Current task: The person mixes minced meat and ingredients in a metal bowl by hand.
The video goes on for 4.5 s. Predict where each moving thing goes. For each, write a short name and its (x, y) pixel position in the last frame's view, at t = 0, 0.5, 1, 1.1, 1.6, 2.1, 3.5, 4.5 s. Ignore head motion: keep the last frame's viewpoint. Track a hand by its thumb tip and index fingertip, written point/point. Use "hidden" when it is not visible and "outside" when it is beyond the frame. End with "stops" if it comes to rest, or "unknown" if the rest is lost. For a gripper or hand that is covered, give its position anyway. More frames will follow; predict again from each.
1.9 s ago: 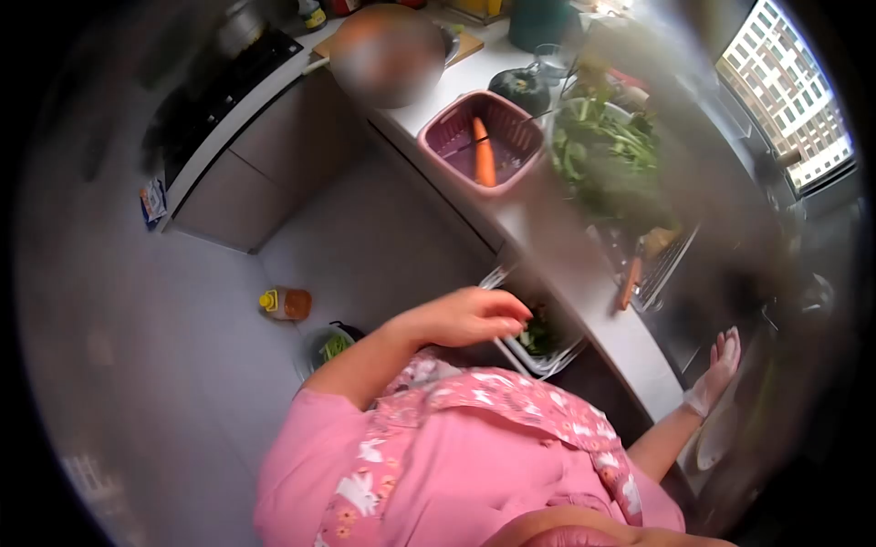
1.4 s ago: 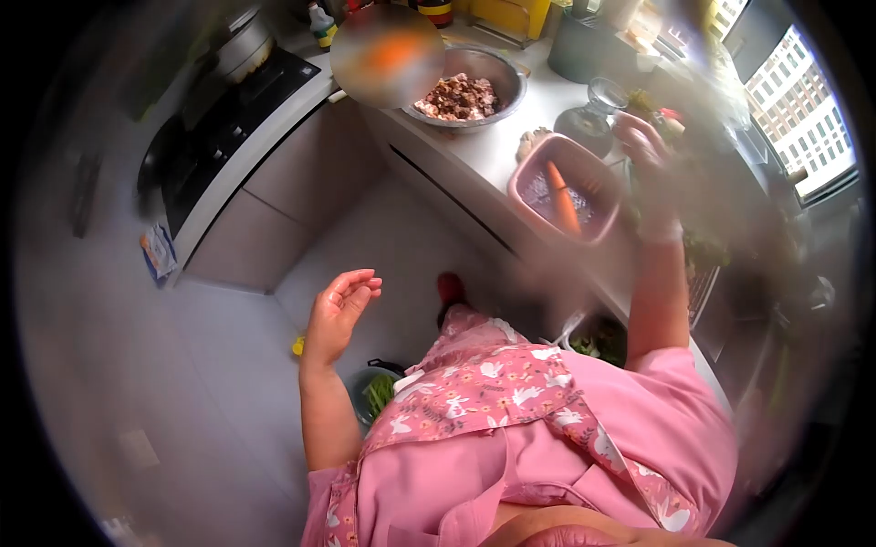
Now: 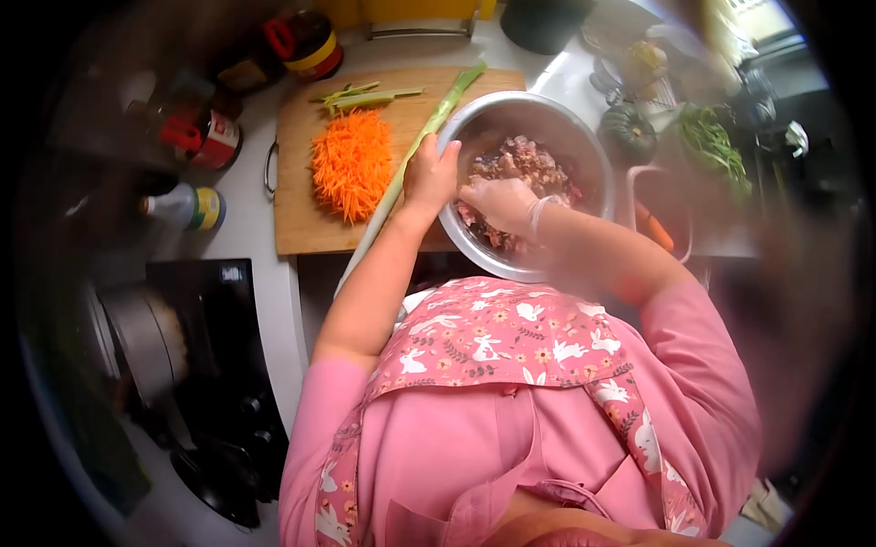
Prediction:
large metal bowl: (523, 186) (527, 186) (524, 188) (520, 187) (518, 186) (518, 185) (516, 174) (510, 171)
left hand: (459, 144)/(445, 142) (459, 143)/(447, 144) (458, 144)/(446, 144) (460, 144)/(450, 147) (456, 144)/(447, 146) (457, 145)/(448, 148) (451, 156)/(443, 157) (445, 161)/(442, 164)
right hand: (484, 205)/(469, 199) (489, 188)/(479, 186) (489, 204)/(479, 198) (506, 204)/(497, 196) (526, 218)/(513, 201) (524, 208)/(514, 198) (470, 188)/(467, 160) (484, 178)/(476, 170)

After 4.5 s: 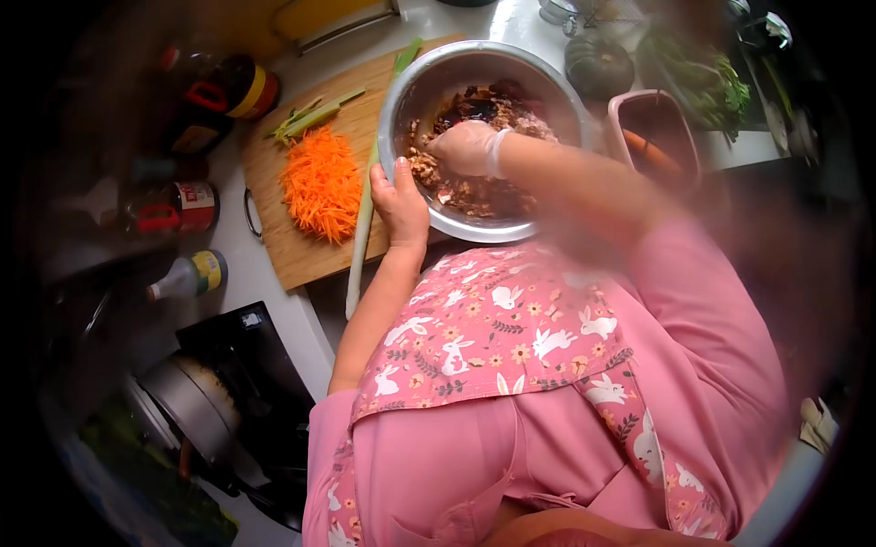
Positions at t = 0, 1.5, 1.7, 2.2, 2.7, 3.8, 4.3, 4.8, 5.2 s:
minced meat mixture: (479, 153) (479, 161) (468, 160) (469, 162) (472, 160) (463, 162) (461, 154) (466, 150) (466, 160)
left hand: (401, 159)/(401, 162) (387, 131)/(389, 138) (389, 146)/(394, 150) (390, 157)/(398, 161) stops
right hand: (452, 160)/(442, 153) (456, 177)/(443, 172) (493, 166)/(491, 139) (458, 160)/(452, 147) (475, 164)/(476, 157) (463, 175)/(446, 161) (454, 200)/(439, 190) (482, 186)/(461, 182) (467, 134)/(448, 115)

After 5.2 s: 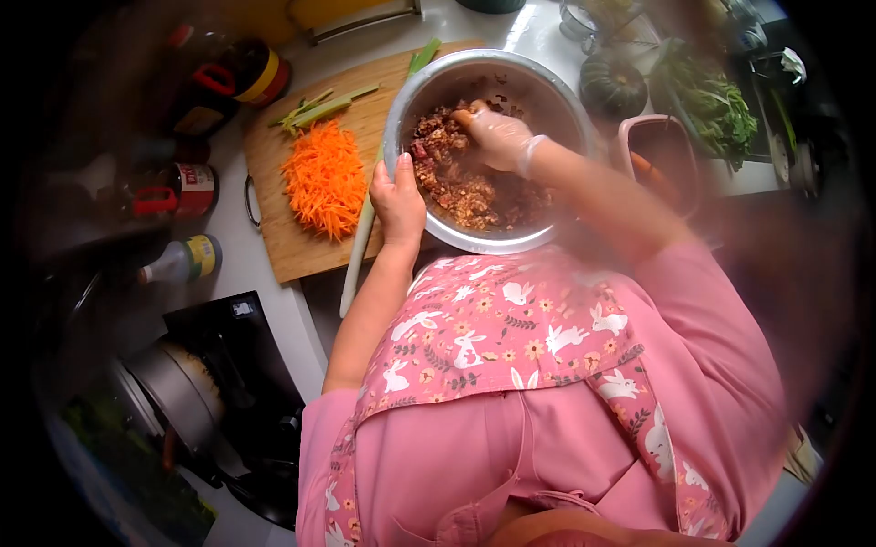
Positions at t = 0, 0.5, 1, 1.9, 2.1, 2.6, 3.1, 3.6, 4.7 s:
right hand: (478, 143)/(461, 122) (441, 168)/(433, 158) (473, 192)/(447, 187) (467, 199)/(453, 176) (471, 189)/(459, 181) (452, 165)/(441, 156) (459, 178)/(449, 171) (491, 176)/(459, 176) (467, 199)/(436, 161)

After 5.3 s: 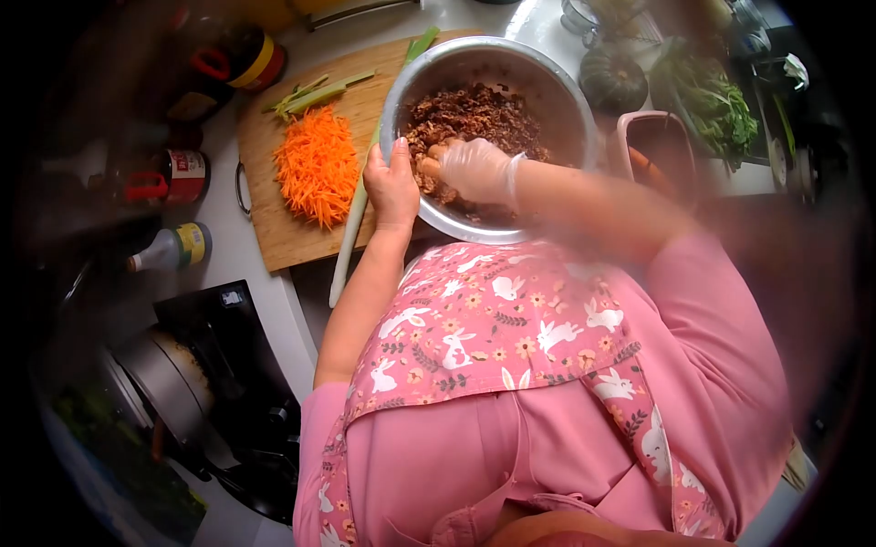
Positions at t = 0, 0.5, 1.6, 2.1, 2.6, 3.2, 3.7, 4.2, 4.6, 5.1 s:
right hand: (453, 184)/(438, 170) (451, 141)/(425, 125) (496, 174)/(476, 159) (507, 164)/(486, 151) (466, 138)/(458, 112) (462, 131)/(460, 97) (502, 189)/(486, 180) (484, 149)/(506, 115) (487, 201)/(461, 182) (514, 166)/(494, 138)

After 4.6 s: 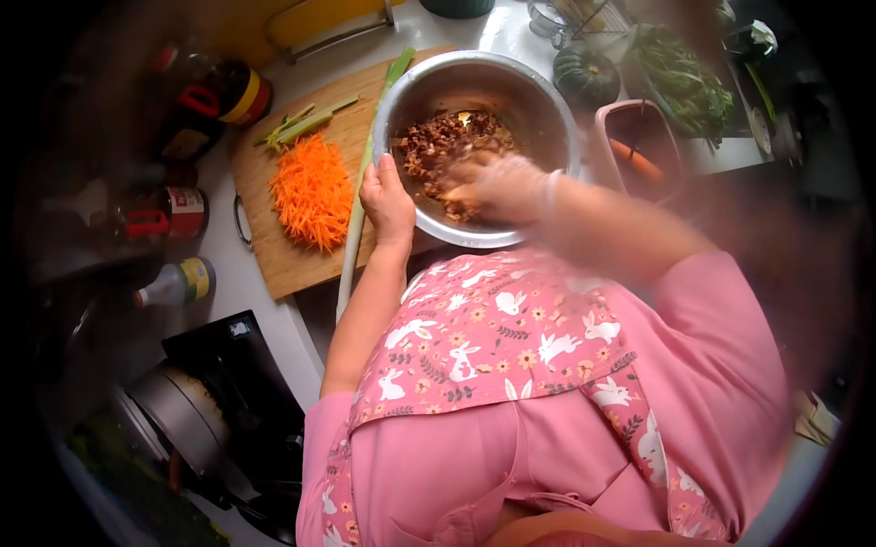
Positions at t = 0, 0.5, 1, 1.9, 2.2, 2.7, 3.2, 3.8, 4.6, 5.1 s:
minced meat mixture: (457, 159) (461, 167) (471, 160) (464, 170) (461, 169) (467, 164) (461, 168) (479, 162) (474, 168) (490, 160)
left hand: (383, 155)/(396, 169) (388, 156)/(396, 171) (390, 157)/(397, 170) (394, 157)/(397, 167) stops
right hand: (478, 208)/(451, 192) (500, 172)/(477, 148) (457, 179)/(440, 154) (501, 176)/(478, 146) (509, 184)/(478, 170) (470, 171)/(447, 137) (504, 182)/(478, 156) (475, 200)/(450, 179) (517, 186)/(488, 177) (425, 171)/(433, 165)

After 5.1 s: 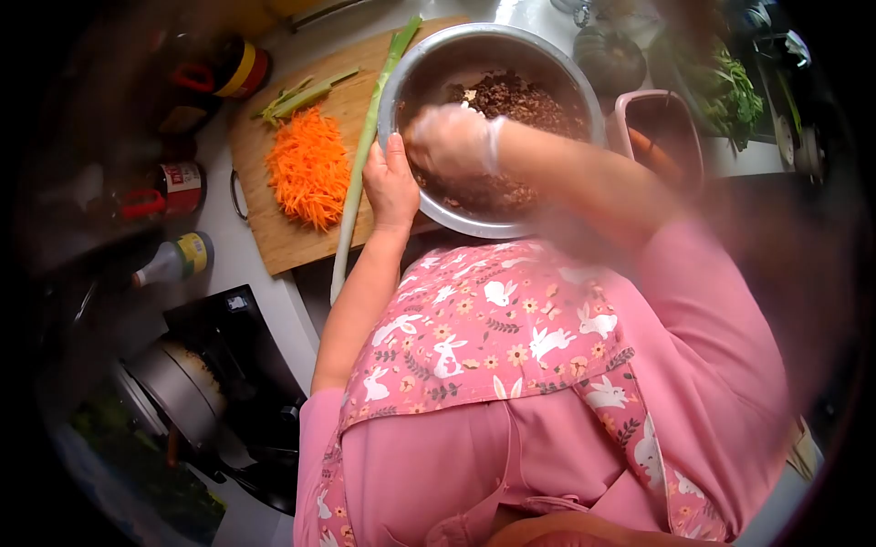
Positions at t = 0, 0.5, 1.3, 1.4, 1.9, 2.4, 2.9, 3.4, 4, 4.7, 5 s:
minced meat mixture: (498, 142) (495, 139) (477, 143) (473, 142) (469, 130) (477, 129) (471, 137) (477, 138) (483, 130) (486, 132) (472, 138)
right hand: (427, 150)/(435, 144) (509, 113)/(530, 93) (540, 176)/(540, 178) (500, 176)/(494, 183) (487, 179)/(474, 165) (471, 158)/(465, 144) (466, 144)/(461, 134) (460, 150)/(460, 138) (444, 162)/(445, 158) (443, 168)/(447, 162) (460, 139)/(465, 137)

